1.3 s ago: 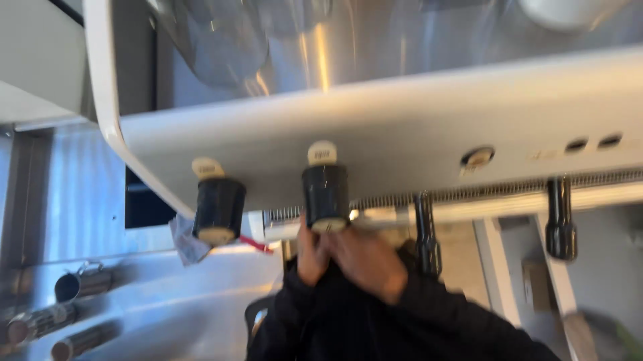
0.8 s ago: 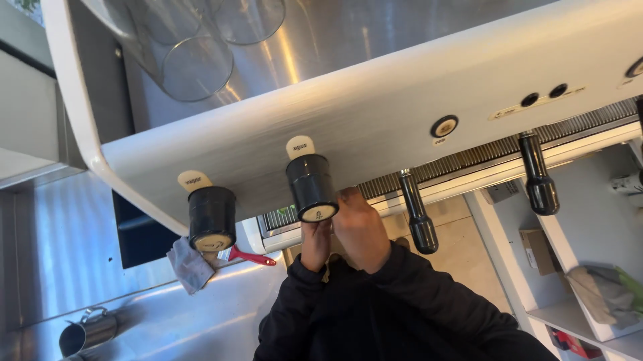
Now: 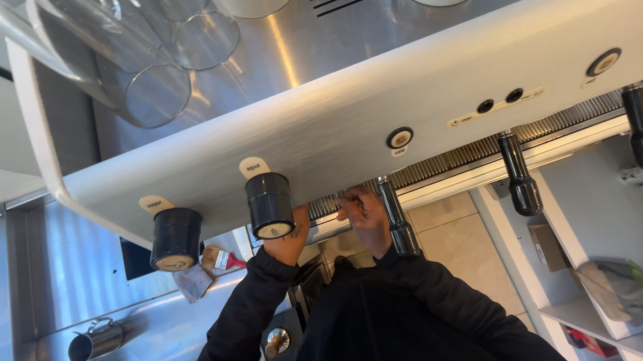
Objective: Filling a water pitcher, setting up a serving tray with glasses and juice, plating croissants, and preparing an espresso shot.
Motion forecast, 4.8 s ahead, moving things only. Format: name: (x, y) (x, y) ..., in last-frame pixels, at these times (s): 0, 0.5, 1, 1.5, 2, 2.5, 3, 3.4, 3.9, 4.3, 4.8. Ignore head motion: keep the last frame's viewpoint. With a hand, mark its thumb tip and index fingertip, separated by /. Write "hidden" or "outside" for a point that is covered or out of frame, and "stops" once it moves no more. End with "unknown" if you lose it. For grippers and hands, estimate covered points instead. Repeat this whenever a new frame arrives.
white coffee cup: hidden hidden (324, 196) (331, 200) (341, 208) stops
white coffee cup: hidden (352, 204) (375, 187) (379, 188) (392, 187) (392, 187) (392, 187) (392, 187) (392, 187) hidden hidden
small steel milk pitcher: hidden hidden hidden hidden hidden hidden outside outside (516, 356) outside outside
left hand: (300, 207)/(302, 202) (298, 215)/(297, 205) (311, 212)/(323, 222) (341, 216)/(304, 199) (351, 212)/(313, 184) (383, 284)/(369, 277) outside outside outside/(470, 325) outside outside
right hand: (345, 201)/(344, 196) (381, 217)/(379, 213) (394, 214)/(381, 206) (381, 206)/(399, 197) (380, 201)/(395, 170) (534, 233)/(538, 217) outside outside outside/(561, 356) outside outside

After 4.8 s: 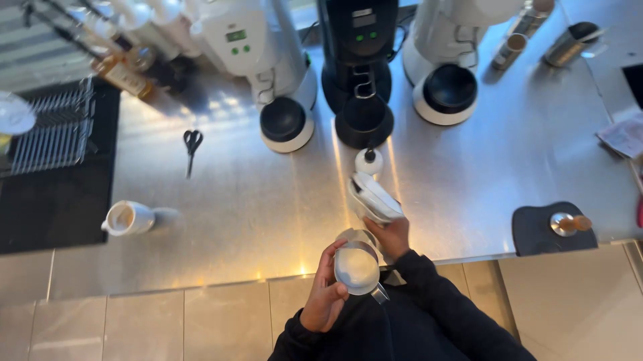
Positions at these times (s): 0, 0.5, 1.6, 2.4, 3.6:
small steel milk pitcher: (357, 267) (486, 268) (589, 332) (585, 331) (482, 242)
white milk bag in holder: (375, 199) outside outside outside (633, 261)
left hand: (345, 285)/(343, 241) (475, 268)/(478, 236) (594, 323)/(584, 308) (592, 322)/(579, 303) (480, 269)/(486, 225)
right hand: (365, 219)/(380, 198) outside/(634, 349) outside outside (521, 271)/(558, 260)

